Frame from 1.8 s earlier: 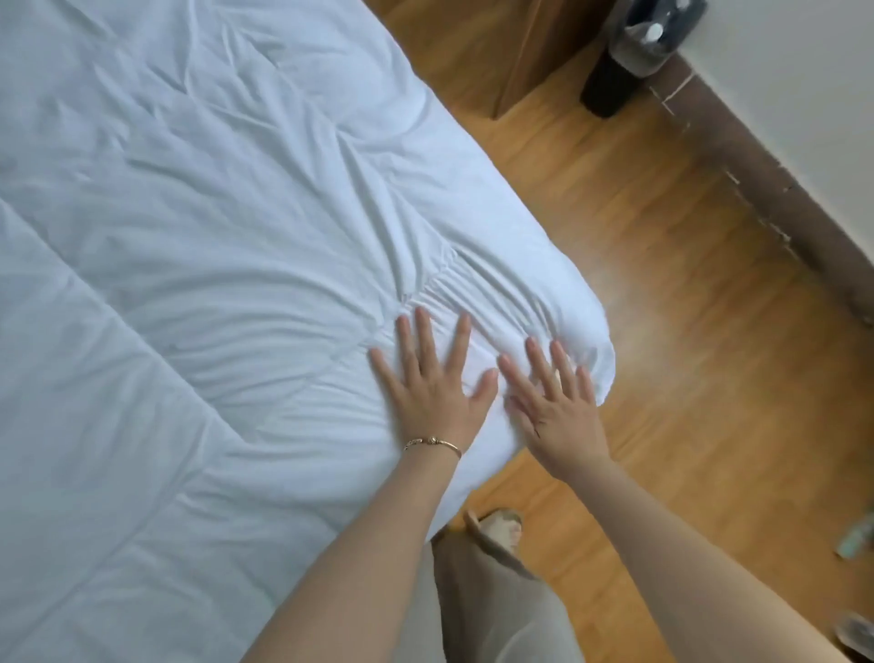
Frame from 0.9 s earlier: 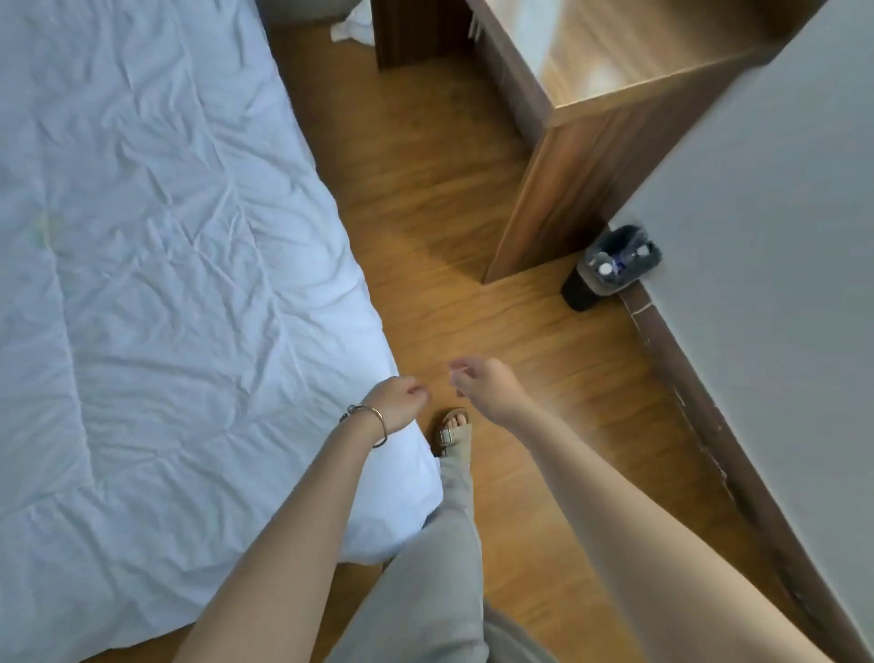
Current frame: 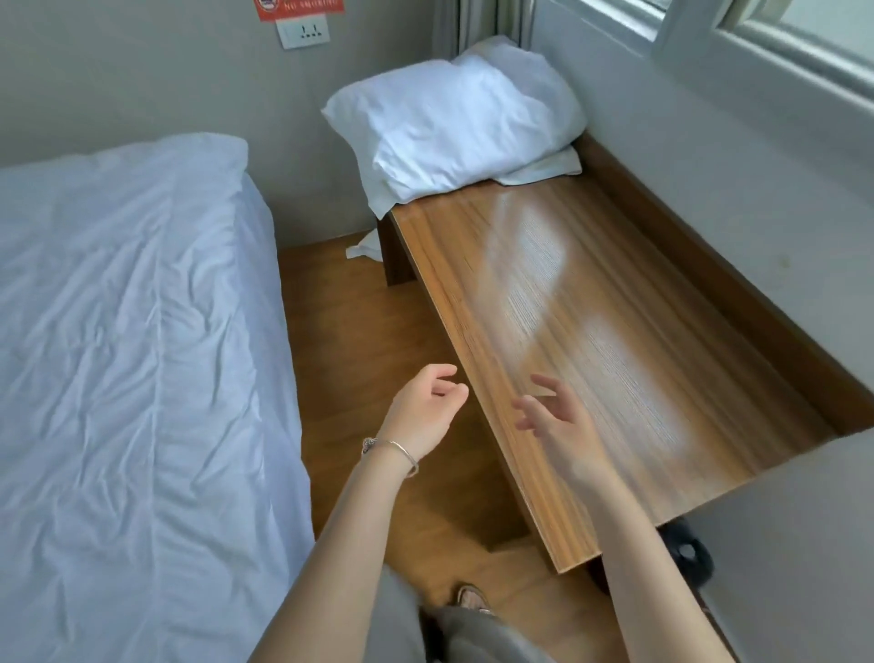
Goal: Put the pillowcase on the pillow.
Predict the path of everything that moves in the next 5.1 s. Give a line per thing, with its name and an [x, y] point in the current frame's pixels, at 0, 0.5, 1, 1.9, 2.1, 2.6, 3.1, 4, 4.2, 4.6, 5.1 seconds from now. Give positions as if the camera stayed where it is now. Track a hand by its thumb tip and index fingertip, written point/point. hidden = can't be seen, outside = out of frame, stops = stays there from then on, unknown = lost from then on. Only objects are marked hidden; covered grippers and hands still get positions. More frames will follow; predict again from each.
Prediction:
white bed sheet: [451, 123] [451, 123] [451, 123] [443, 132] [444, 127] [432, 104] [424, 144] [452, 604] outside hidden hidden
left hand: [461, 381]/[458, 362] [384, 183]/[389, 182] [409, 117]/[407, 110] [433, 68]/[434, 67] [435, 66]/[443, 71] [441, 73]/[466, 46] [450, 109]/[482, 93] [522, 621]/outside outside unknown
right hand: [521, 393]/[526, 373] [431, 180]/[434, 177] [436, 130]/[481, 136] [480, 125]/[524, 156] [474, 119]/[521, 144] [450, 95]/[495, 64] [444, 136]/[480, 110] outside outside unknown

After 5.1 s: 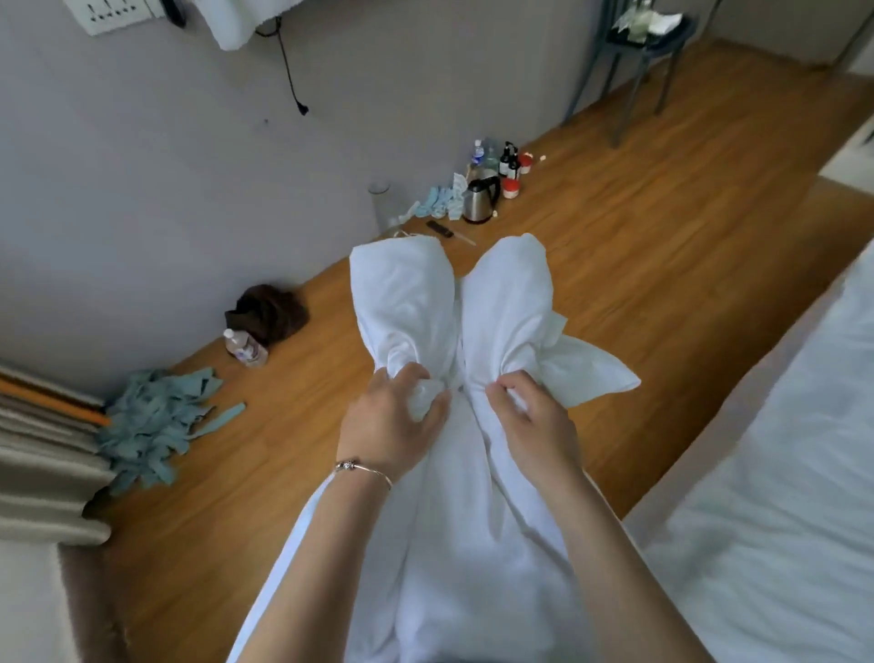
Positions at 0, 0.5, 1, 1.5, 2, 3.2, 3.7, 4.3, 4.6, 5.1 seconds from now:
white bed sheet: [464, 458] [678, 268] outside outside outside outside outside outside outside outside
left hand: [447, 392]/[428, 376] [714, 221]/[702, 231] outside outside outside outside outside outside outside outside
right hand: [490, 386]/[490, 394] [785, 254]/[750, 274] outside outside outside outside outside outside outside outside

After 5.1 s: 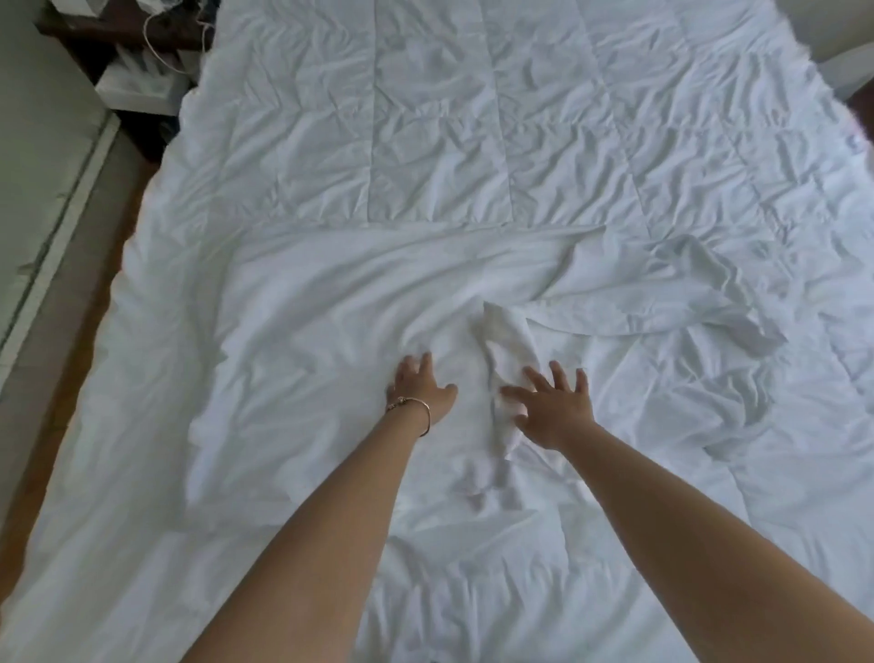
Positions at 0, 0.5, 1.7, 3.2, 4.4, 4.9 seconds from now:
white bed sheet: [485, 369] [571, 353] [631, 361] [541, 362] [534, 354] [419, 382]
left hand: [451, 384]/[427, 353] [600, 355]/[562, 361] [720, 326]/[671, 326] [604, 319]/[593, 325] [573, 334]/[544, 310] [195, 388]/[156, 309]
right hand: [517, 411]/[505, 380] [706, 408]/[714, 382] [726, 343]/[764, 313] [604, 360]/[618, 341] [590, 414]/[613, 326] [270, 427]/[235, 381]

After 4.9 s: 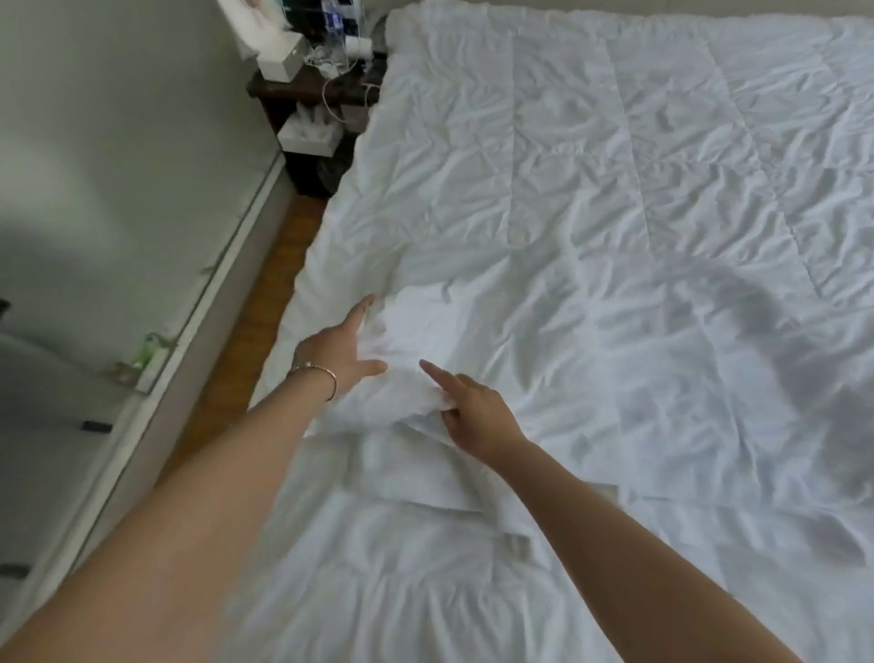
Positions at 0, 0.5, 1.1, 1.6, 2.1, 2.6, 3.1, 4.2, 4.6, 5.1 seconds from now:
white bed sheet: [587, 383] [522, 375] [575, 384] [722, 409] [817, 418] [855, 428] outside outside outside outside
left hand: [389, 363]/[369, 292] [403, 417]/[394, 384] [668, 524]/[638, 483] outside/[861, 454] outside outside outside outside outside outside
right hand: [449, 405]/[424, 360] [415, 430]/[435, 395] [706, 575]/[709, 515] outside outside outside outside outside outside outside

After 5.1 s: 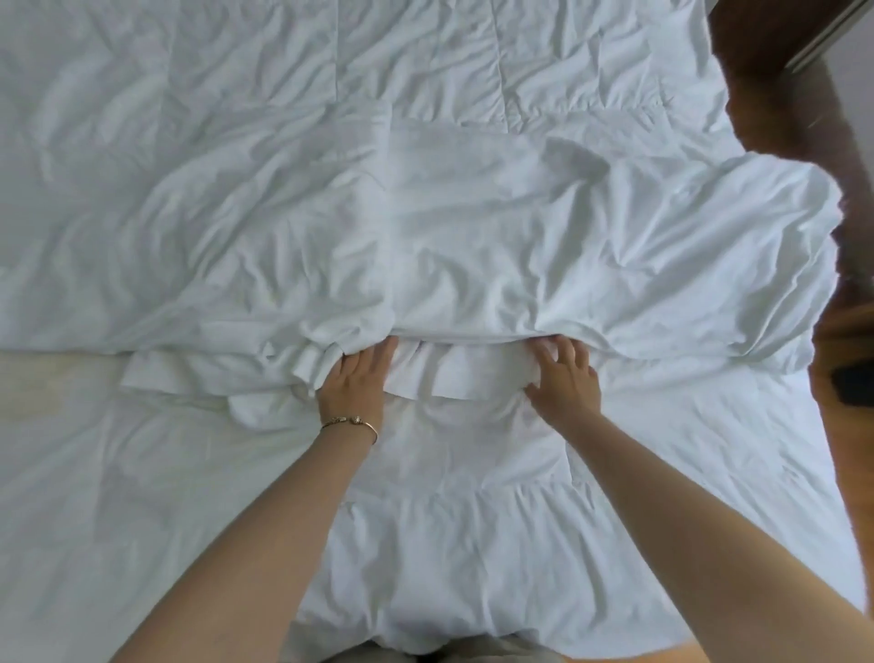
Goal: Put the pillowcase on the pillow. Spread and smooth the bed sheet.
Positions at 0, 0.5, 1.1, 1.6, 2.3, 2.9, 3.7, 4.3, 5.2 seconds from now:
white bed sheet: [396, 260] [377, 239] [403, 264] [426, 285] [426, 285] [426, 285] [457, 309] [453, 313] [450, 226]
left hand: [370, 392]/[379, 338] [355, 319]/[367, 301] [433, 389]/[456, 357] [656, 433]/[626, 382] [842, 459]/[837, 460] [872, 354]/[831, 349] [773, 75]/[754, 98] [713, 85]/[699, 105] [744, 64]/[735, 61]
right hand: [530, 384]/[533, 346] [610, 388]/[608, 420] [602, 432]/[617, 387] [732, 452]/[714, 394] outside outside [760, 92]/[785, 80] [689, 64]/[660, 71] [750, 43]/[749, 66]

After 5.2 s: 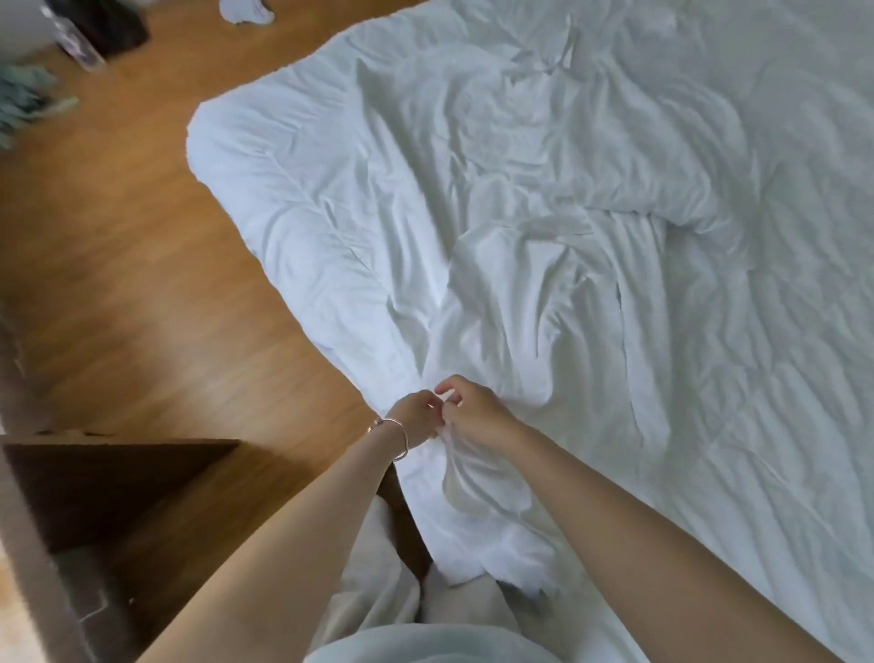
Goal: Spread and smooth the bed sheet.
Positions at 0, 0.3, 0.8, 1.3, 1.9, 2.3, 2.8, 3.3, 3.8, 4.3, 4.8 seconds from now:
white bed sheet: [560, 246] [573, 227] [573, 227] [573, 227] [549, 262] [546, 254] [553, 223] [551, 225] [540, 242] [483, 195] [471, 201]
left hand: [435, 414]/[446, 414] [341, 314]/[356, 315] [277, 137]/[287, 142] [323, 49]/[331, 55] [368, 72]/[382, 89] [366, 67]/[377, 93] [370, 2]/[350, 29] [354, 44]/[388, 42] [402, 70]/[403, 75] [312, 36]/[302, 60] [304, 43]/[291, 66]
right hand: [448, 407]/[432, 396] [395, 332]/[380, 327] [317, 179]/[318, 172] [347, 89]/[354, 85] [335, 72]/[355, 80] [316, 71]/[344, 96] [345, 44]/[349, 43] [271, 76]/[282, 74] [244, 123]/[271, 133] [174, 103]/[210, 121] [160, 99]/[191, 121]

